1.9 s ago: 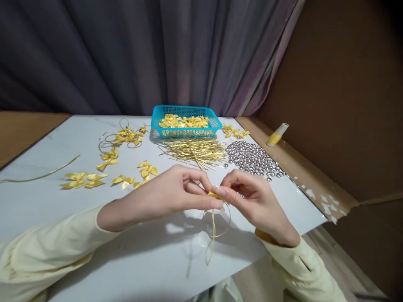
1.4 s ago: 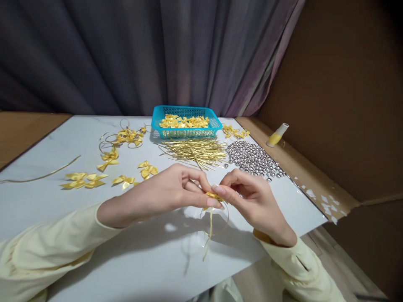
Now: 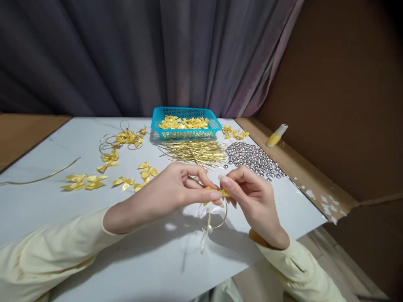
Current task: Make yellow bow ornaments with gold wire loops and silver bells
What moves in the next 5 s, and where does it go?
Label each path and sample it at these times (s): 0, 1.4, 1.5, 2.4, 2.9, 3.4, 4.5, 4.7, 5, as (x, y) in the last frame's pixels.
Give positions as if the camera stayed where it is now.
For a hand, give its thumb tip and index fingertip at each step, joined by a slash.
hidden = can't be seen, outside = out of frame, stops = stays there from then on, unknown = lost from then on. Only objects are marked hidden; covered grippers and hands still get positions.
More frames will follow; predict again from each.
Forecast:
yellow ribbon bow with gold wire loop: (217, 194) (220, 208) (220, 207) (221, 198) (220, 187) (220, 187) (219, 205) stops
left hand: (222, 199)/(215, 198) (219, 208)/(213, 210) (219, 203)/(214, 207) (218, 198)/(217, 203) (221, 188)/(213, 197) (219, 187)/(213, 196) (228, 200)/(218, 208) (223, 203)/(217, 210) (224, 202)/(217, 211)
right hand: (223, 180)/(228, 192) (248, 173)/(251, 177) (238, 197)/(237, 192) (224, 216)/(215, 206) (220, 203)/(212, 199) (224, 203)/(214, 198) (233, 204)/(219, 203) (231, 210)/(221, 212) (226, 209)/(225, 213)

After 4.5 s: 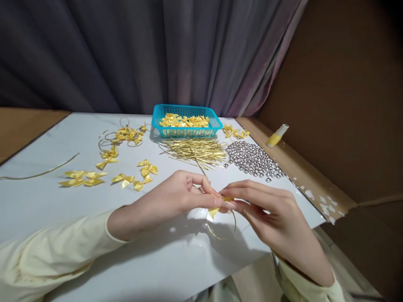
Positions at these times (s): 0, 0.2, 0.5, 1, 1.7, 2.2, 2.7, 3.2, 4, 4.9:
yellow ribbon bow with gold wire loop: (220, 204) (220, 207) (221, 206) (219, 205) (221, 208) (219, 208) (219, 205) (218, 208) (221, 209) (223, 215)
left hand: (229, 199)/(219, 207) (225, 202)/(219, 209) (226, 201)/(218, 210) (222, 198)/(220, 212) (222, 202)/(218, 210) (219, 201)/(220, 212) (222, 200)/(217, 208) (222, 208)/(214, 210) (221, 208)/(216, 212) (226, 219)/(214, 217)
right hand: (234, 204)/(220, 202) (232, 209)/(222, 211) (227, 208)/(226, 212) (227, 206)/(226, 212) (233, 215)/(223, 198) (232, 211)/(224, 213) (233, 209)/(225, 209) (238, 210)/(227, 208) (251, 211)/(229, 217) (247, 209)/(233, 208)

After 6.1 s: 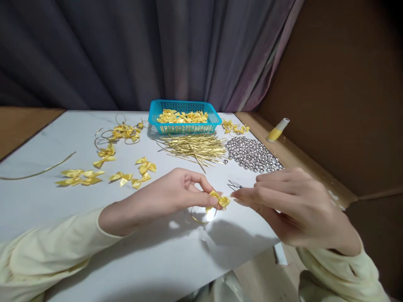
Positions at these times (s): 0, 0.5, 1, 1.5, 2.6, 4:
yellow ribbon bow with gold wire loop: (218, 200) (184, 197) (186, 198) (186, 200) (191, 202) (186, 200)
left hand: (218, 203)/(215, 203) (187, 193)/(184, 195) (189, 195)/(188, 195) (187, 194)/(188, 196) (186, 191)/(185, 192) (186, 195)/(191, 198)
right hand: (253, 200)/(239, 205) (201, 188)/(201, 192) (201, 188)/(199, 190) (200, 188)/(199, 190) (203, 187)/(199, 191) (204, 177)/(192, 177)

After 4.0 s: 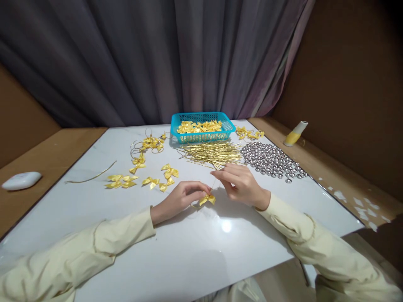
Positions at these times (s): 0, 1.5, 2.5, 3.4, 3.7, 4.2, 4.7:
yellow ribbon bow with gold wire loop: (208, 199) (210, 201) (208, 195) (208, 190) (208, 186) stops
left hand: (208, 194)/(212, 197) (209, 195)/(210, 199) (209, 193)/(211, 194) (204, 185)/(207, 186) (207, 184)/(202, 199) (205, 180)/(200, 198) (205, 181)/(206, 199)
right hand: (223, 178)/(212, 178) (222, 176)/(213, 174) (218, 172)/(214, 168) (210, 191)/(204, 191) (206, 187)/(204, 186) (210, 184)/(207, 184) (210, 183)/(209, 175)

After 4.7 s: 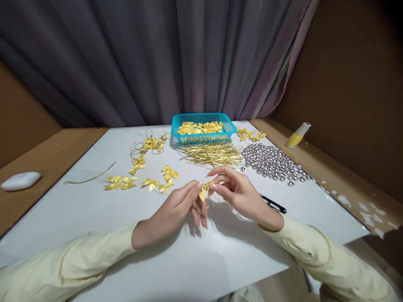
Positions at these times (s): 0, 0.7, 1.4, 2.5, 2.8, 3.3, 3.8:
yellow ribbon bow with gold wire loop: (206, 190) (208, 199) (208, 202) (209, 201) (209, 201) (207, 205) (204, 212)
left hand: (205, 185)/(206, 203) (203, 195)/(205, 215) (202, 199)/(200, 208) (202, 201)/(200, 211) (203, 200)/(200, 211) (205, 203)/(198, 217) (209, 202)/(195, 219)
right hand: (210, 186)/(209, 178) (213, 191)/(218, 182) (209, 203)/(214, 203) (214, 200)/(215, 194) (210, 207)/(215, 202) (212, 208)/(216, 201) (210, 215)/(215, 223)

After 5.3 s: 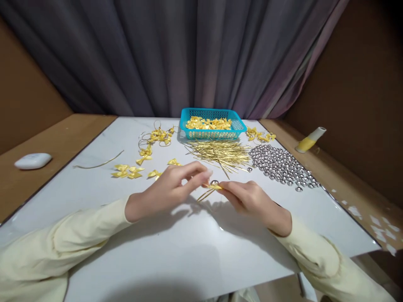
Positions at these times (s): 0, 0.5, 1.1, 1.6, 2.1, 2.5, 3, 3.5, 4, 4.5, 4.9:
yellow ribbon bow with gold wire loop: (213, 187) (209, 192) (214, 191) (212, 186) (210, 191) (211, 193) (209, 209) (207, 211) (206, 213) (206, 210) (207, 209)
left hand: (209, 177)/(210, 184) (211, 202)/(216, 191) (214, 187)/(210, 201) (209, 185)/(203, 196) (206, 189)/(196, 203) (207, 193)/(197, 206) (209, 201)/(196, 210) (212, 202)/(197, 214) (214, 205)/(199, 218) (215, 201)/(203, 214) (215, 200)/(198, 211)
right hand: (224, 193)/(220, 194) (228, 200)/(216, 193) (215, 197)/(223, 201) (210, 205)/(208, 212) (209, 202)/(206, 206) (215, 202)/(210, 209) (215, 211)/(226, 222) (213, 210)/(221, 221) (214, 213)/(226, 222) (216, 209)/(218, 219) (233, 182)/(233, 187)

